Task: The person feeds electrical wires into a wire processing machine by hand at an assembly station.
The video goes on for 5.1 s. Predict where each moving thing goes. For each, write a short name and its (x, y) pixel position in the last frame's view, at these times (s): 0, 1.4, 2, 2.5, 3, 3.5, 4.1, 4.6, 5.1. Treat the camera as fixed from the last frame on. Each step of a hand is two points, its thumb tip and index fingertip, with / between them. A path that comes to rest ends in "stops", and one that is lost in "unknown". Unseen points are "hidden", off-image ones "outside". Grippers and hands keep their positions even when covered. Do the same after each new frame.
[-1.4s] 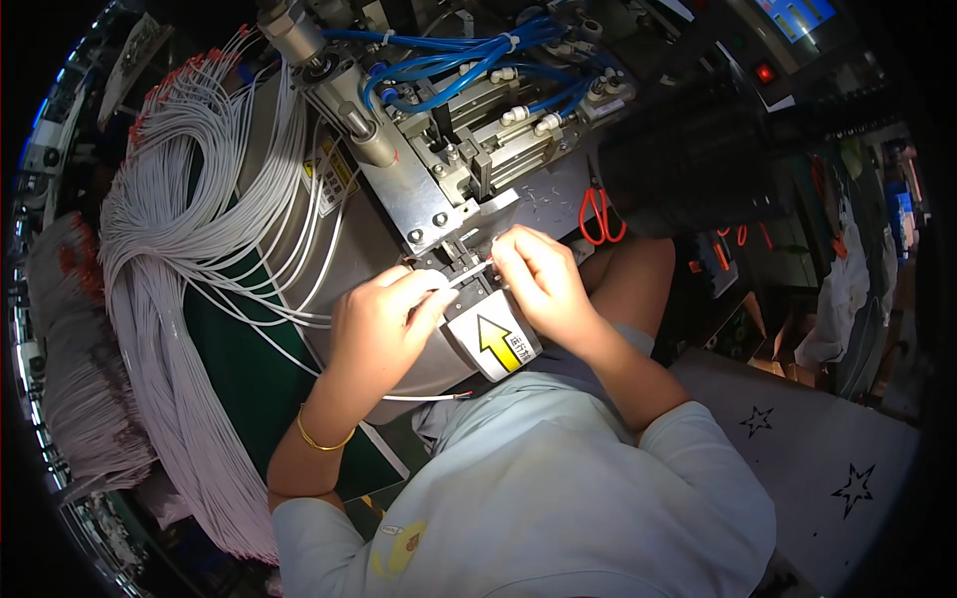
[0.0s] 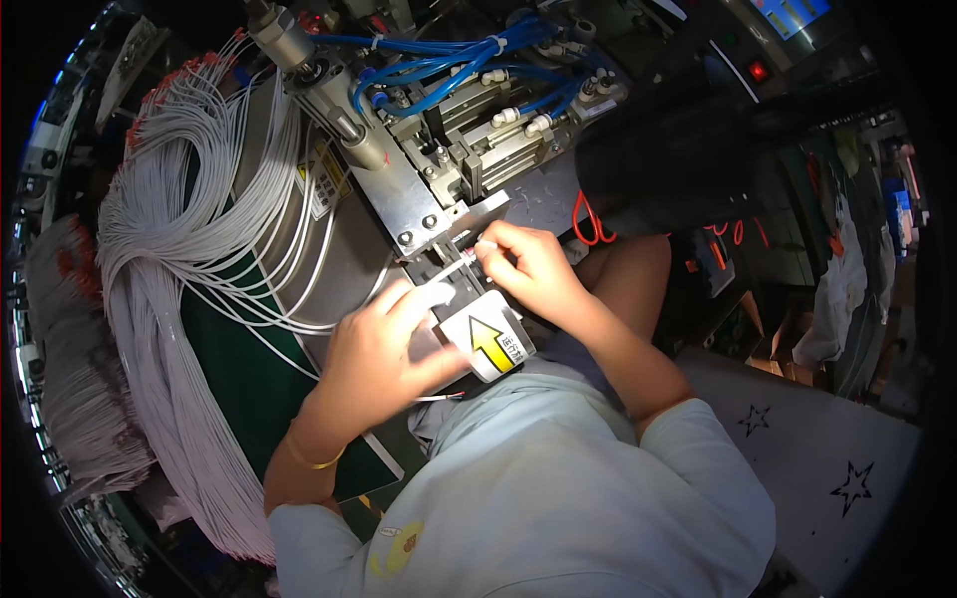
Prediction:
white cable with stripped end: (450, 268) (353, 273) (353, 273) (353, 273) (353, 273) (353, 273) hidden hidden hidden
white cable with stripped end: (431, 398) (440, 290) (435, 284) (441, 279) (439, 282) (443, 278) (332, 299) stops
bundle of white cables with orange connectors: (147, 247) (147, 247) (147, 247) (147, 247) (147, 247) (147, 247) (128, 269) (132, 337) (97, 351)
left hand: (453, 339)/(449, 300) (437, 306)/(436, 305) (417, 302)/(409, 292) (461, 315)/(463, 275) (459, 318)/(459, 286) (465, 308)/(464, 272) (125, 269)/(123, 249) (151, 335)/(141, 322) (224, 335)/(180, 336)
right hand: (479, 254)/(488, 258) (462, 291)/(474, 290) (474, 252)/(485, 260) (475, 252)/(486, 260) (472, 254)/(479, 256) (478, 256)/(486, 259) (230, 288)/(240, 281) (199, 189)/(239, 191) (121, 234)/(140, 178)

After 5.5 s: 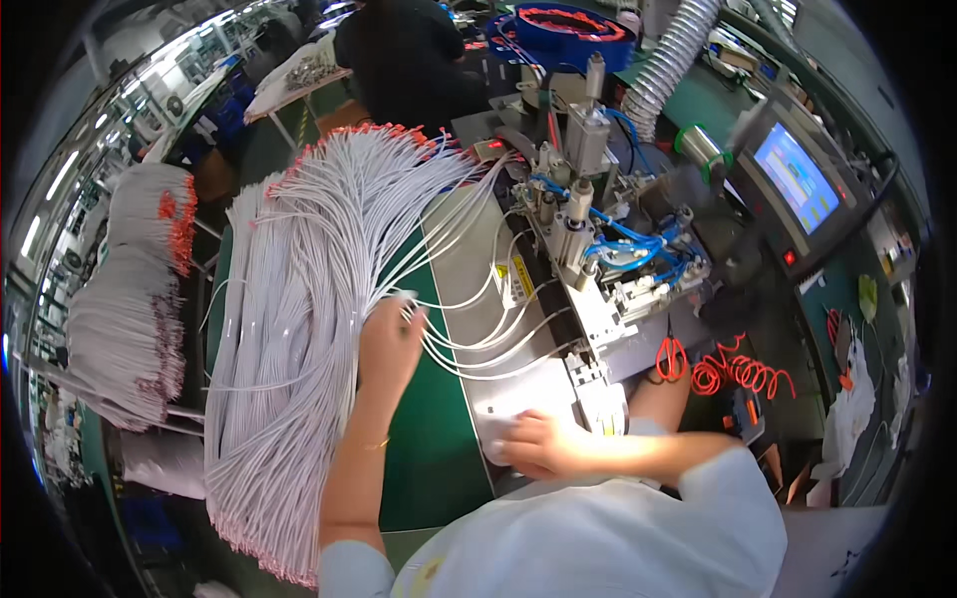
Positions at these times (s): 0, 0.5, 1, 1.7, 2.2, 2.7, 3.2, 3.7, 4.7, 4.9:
single white cable with orange connector: hidden (431, 221) (416, 149) (420, 259) (437, 269) (445, 275) (204, 225) hidden hidden hidden
large bundle of white cables with stripped ends: (254, 299) (254, 299) (254, 299) (254, 299) (254, 299) (254, 299) (254, 299) (254, 299) (221, 350) (221, 345)
left hand: (425, 320)/(407, 301) (432, 225)/(427, 229) (426, 139)/(417, 104) (443, 267)/(400, 213) (460, 282)/(407, 225) (464, 291)/(430, 229) (222, 201)/(201, 206) (265, 468)/(261, 480) (274, 313)/(256, 327) (275, 309)/(255, 324)
right hand: (514, 464)/(495, 451) (572, 444)/(560, 437) (572, 448)/(564, 442) (584, 454)/(571, 446) unknown

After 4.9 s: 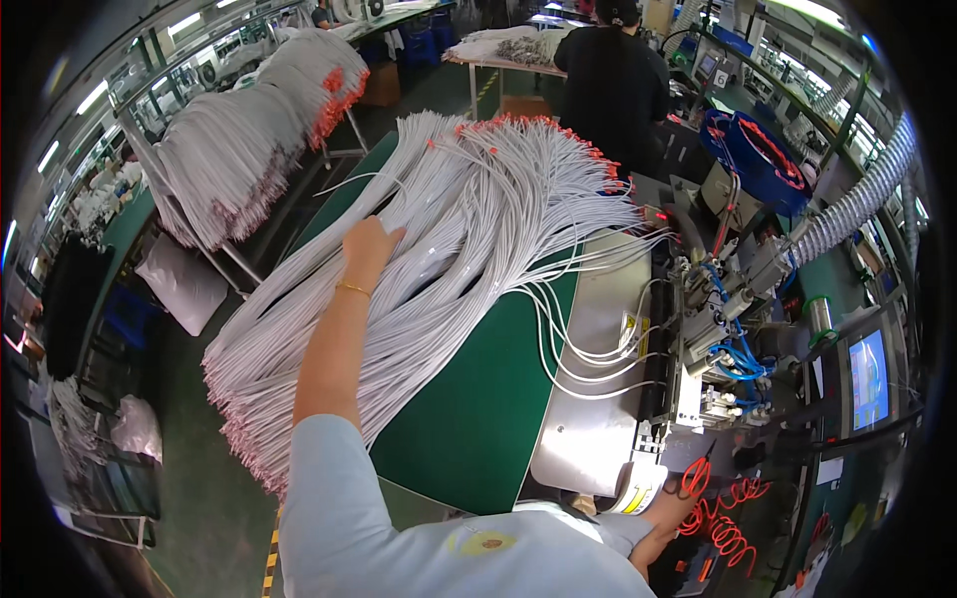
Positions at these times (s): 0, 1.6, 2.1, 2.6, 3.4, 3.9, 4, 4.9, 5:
large bundle of white cables with stripped ends: (374, 224) hidden hidden hidden hidden (797, 538) hidden (550, 333) (531, 359)
right hand: (657, 511)/(678, 520) outside/(456, 534) outside (482, 551)/(461, 459) unknown

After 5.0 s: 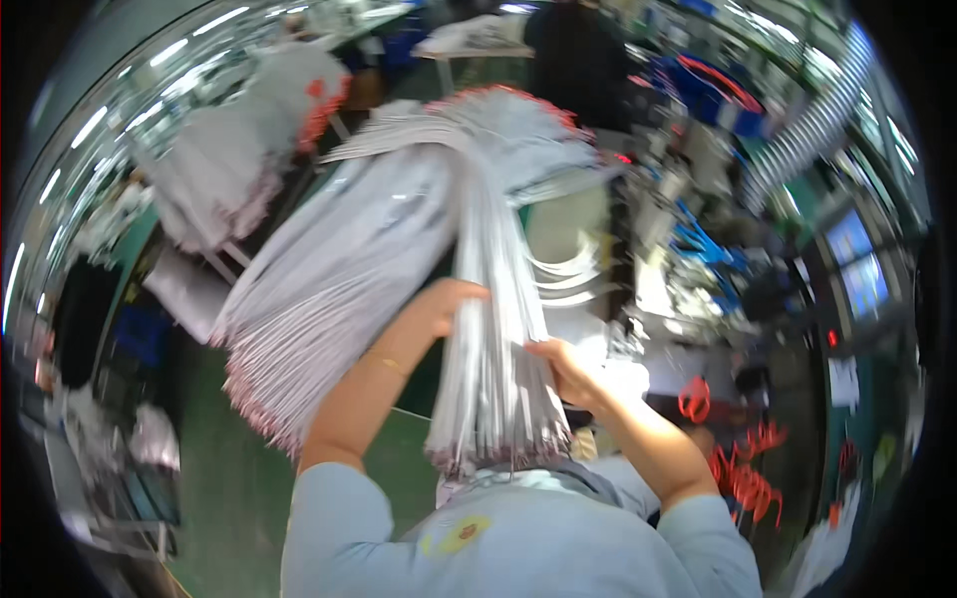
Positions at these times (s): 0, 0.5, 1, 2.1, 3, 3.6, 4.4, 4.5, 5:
large bundle of white cables with stripped ends: (490, 262) (493, 265) (487, 265) (487, 275) (452, 255) stops
small bunch of white cables with stripped ends: hidden hidden hidden hidden hidden (501, 342) (603, 324) (610, 340) (609, 348)
left hand: (488, 278)/(502, 285) (477, 310)/(482, 316) (484, 294)/(478, 286) (531, 372)/(554, 329) (476, 221)/(484, 219) (506, 339)/(509, 330) (615, 346)/(600, 356) (616, 350)/(603, 356) (609, 358)/(612, 361)
right hand: (527, 335)/(513, 338) (521, 398)/(502, 406) (544, 398)/(523, 402) (620, 461)/(606, 460) (577, 509)/(591, 517) (550, 481)/(563, 479) (627, 354)/(631, 350) (627, 353)/(629, 348) (632, 363)/(634, 352)

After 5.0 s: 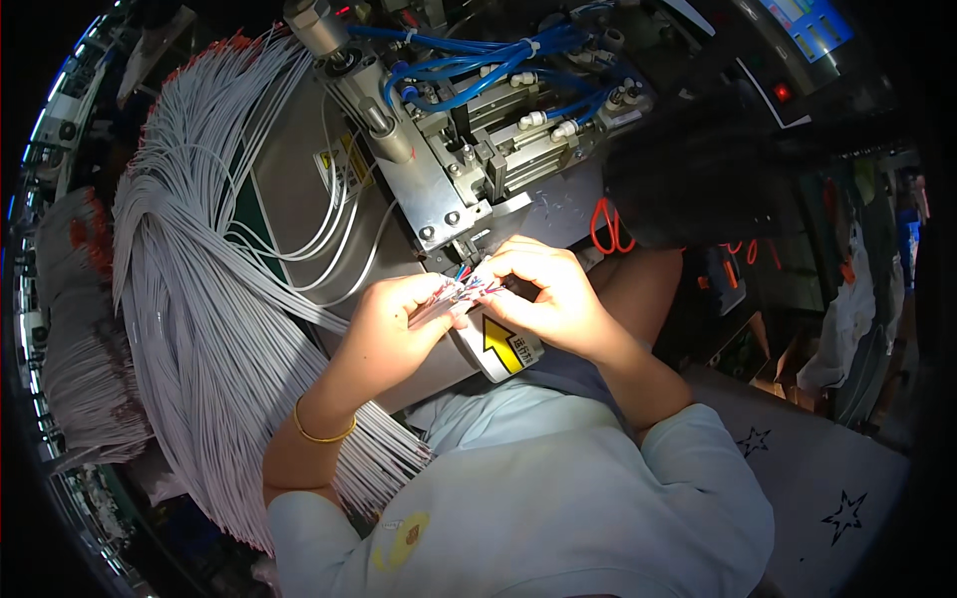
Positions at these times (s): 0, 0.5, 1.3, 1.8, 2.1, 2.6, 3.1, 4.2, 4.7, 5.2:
small bunch of white cables with stripped ends: (441, 302) (441, 305) (440, 304) (430, 299) (434, 298) (433, 296) (433, 295) (418, 282) (421, 287) (427, 299)
left hand: (453, 309)/(460, 308) (454, 314)/(461, 310) (461, 305)/(466, 300) (454, 313)/(452, 302) (448, 304)/(440, 299) (436, 296)/(424, 291) (436, 299)/(424, 294) (441, 286)/(440, 294) (445, 297)/(439, 298) (456, 311)/(454, 312)
right hand: (485, 299)/(477, 283) (485, 303)/(476, 288) (488, 307)/(475, 292) (485, 276)/(490, 272) (487, 267)/(493, 273) (488, 251)/(498, 259) (495, 250)/(502, 248) (497, 256)/(501, 251) (495, 261)/(505, 253) (466, 306)/(469, 287)

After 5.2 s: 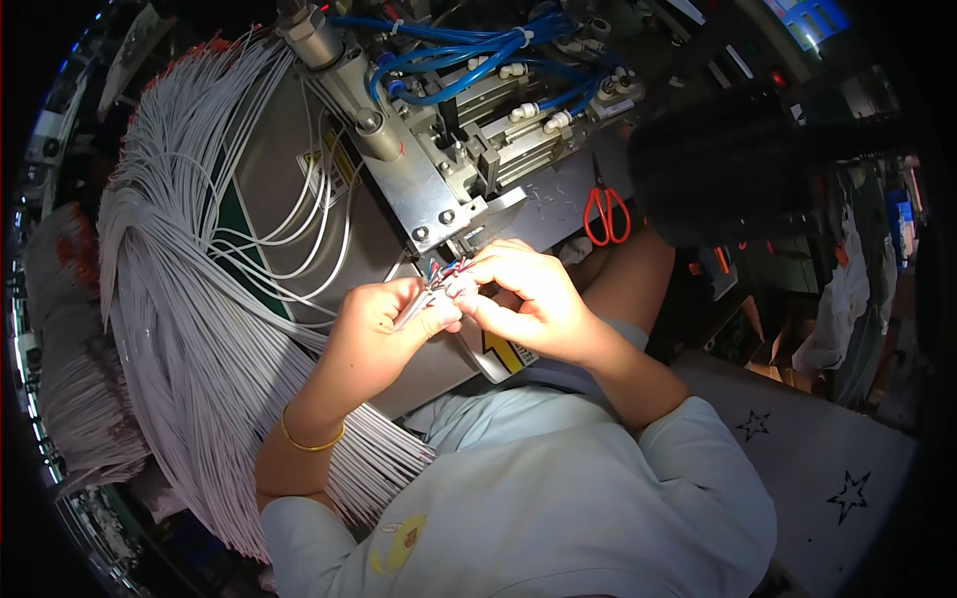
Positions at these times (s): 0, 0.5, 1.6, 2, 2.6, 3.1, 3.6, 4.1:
left hand: (452, 313)/(450, 314) (453, 304)/(453, 300) (445, 313)/(443, 312) (440, 301)/(431, 294) (432, 298)/(422, 295) (434, 296)/(414, 301) (434, 295)/(414, 301) (424, 303)/(419, 298)
right hand: (463, 307)/(465, 287) (471, 302)/(475, 292) (470, 306)/(477, 298) (484, 264)/(489, 267) (483, 247)/(495, 252) stops

